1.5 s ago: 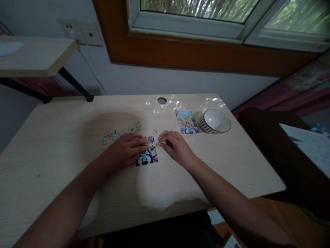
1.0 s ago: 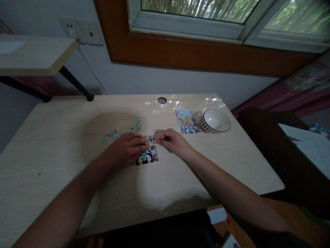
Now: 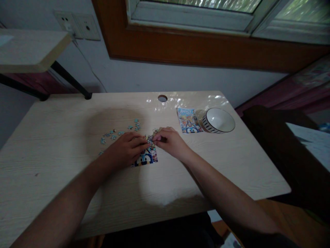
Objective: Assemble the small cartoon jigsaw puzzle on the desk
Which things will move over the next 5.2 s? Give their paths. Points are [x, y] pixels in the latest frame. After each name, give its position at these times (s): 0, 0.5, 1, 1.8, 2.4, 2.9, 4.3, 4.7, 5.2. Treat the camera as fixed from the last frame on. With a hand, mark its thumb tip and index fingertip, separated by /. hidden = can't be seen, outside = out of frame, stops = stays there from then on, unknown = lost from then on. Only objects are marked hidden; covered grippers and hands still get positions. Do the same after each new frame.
left hand: [142, 151]/[151, 146] [142, 150]/[151, 147] [142, 151]/[152, 146] [140, 149]/[149, 145] [141, 150]/[150, 146] [139, 150]/[149, 145] [119, 128]/[125, 123] [112, 124]/[116, 120] [111, 124]/[116, 121]
right hand: [154, 142]/[154, 141] [156, 140]/[155, 138] [156, 141]/[156, 140] [159, 138]/[156, 138] [159, 137]/[156, 137] [160, 136]/[155, 135] [154, 140]/[152, 133] [152, 144]/[152, 134] [154, 141]/[152, 135]

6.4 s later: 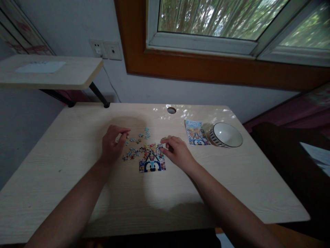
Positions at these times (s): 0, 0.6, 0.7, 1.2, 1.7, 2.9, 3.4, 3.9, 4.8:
left hand: [125, 133]/[130, 132] [128, 135]/[132, 133] [128, 135]/[133, 134] [129, 135]/[133, 134] [131, 146]/[137, 147] [132, 156]/[135, 154] [135, 155]/[136, 157] [138, 154]/[140, 154] [139, 154]/[140, 154]

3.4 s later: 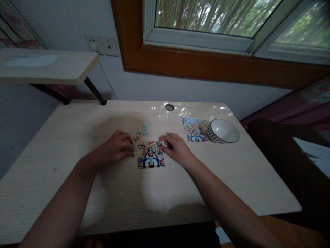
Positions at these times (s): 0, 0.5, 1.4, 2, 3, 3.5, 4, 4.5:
small jigsaw piece: [134, 152] [137, 150] [138, 150] [137, 150] [140, 149] stops
left hand: [132, 153]/[134, 154] [136, 151]/[138, 151] [137, 151]/[138, 151] [137, 152]/[137, 151] [140, 152]/[139, 150] [141, 152]/[142, 148] [137, 151]/[145, 150] [134, 148]/[143, 148]

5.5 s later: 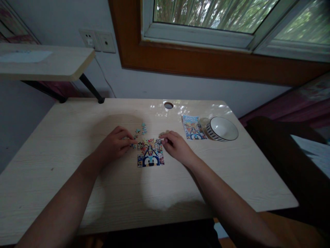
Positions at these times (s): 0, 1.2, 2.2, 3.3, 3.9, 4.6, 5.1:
left hand: [130, 143]/[138, 142] [130, 142]/[140, 142] [124, 132]/[130, 129] [151, 164]/[159, 153] [150, 170]/[160, 153] [150, 170]/[160, 155] [151, 172]/[162, 157]

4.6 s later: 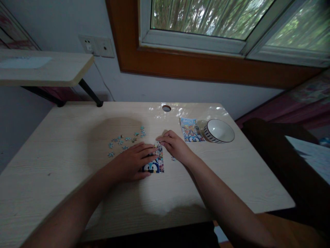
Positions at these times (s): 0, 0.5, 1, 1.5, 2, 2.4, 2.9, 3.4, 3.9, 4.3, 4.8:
right hand: [162, 142]/[156, 141] [162, 143]/[157, 143] [162, 142]/[161, 144] [161, 140]/[158, 138] [160, 141]/[158, 143] [161, 141]/[161, 144] [162, 143]/[160, 144] [165, 139]/[162, 141] [168, 137]/[164, 138] [167, 138]/[164, 140] [171, 148]/[169, 150]

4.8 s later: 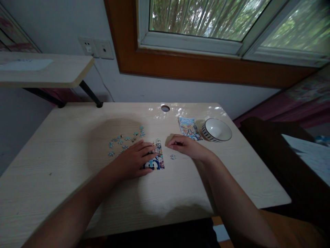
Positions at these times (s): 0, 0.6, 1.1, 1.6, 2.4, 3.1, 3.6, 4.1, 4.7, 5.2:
small light blue jigsaw piece: [173, 157] [173, 156] [172, 152] [172, 151] [172, 150] [173, 148] [173, 150] [162, 141] [140, 133] [140, 129]
left hand: [152, 170]/[159, 156] [152, 170]/[159, 155] [152, 170]/[160, 156] [142, 148]/[148, 140] [135, 141]/[140, 138] [120, 129]/[124, 128] [112, 127]/[116, 126] [112, 127]/[117, 127] [109, 126]/[114, 125] [109, 126]/[114, 125]
right hand: [170, 147]/[168, 149] [175, 159]/[170, 155] [175, 152]/[171, 149] [174, 154]/[170, 148] [173, 153]/[170, 148] [174, 149]/[171, 146] [175, 151]/[172, 150] [162, 141]/[161, 142] [142, 134]/[137, 132] [165, 134]/[162, 133]

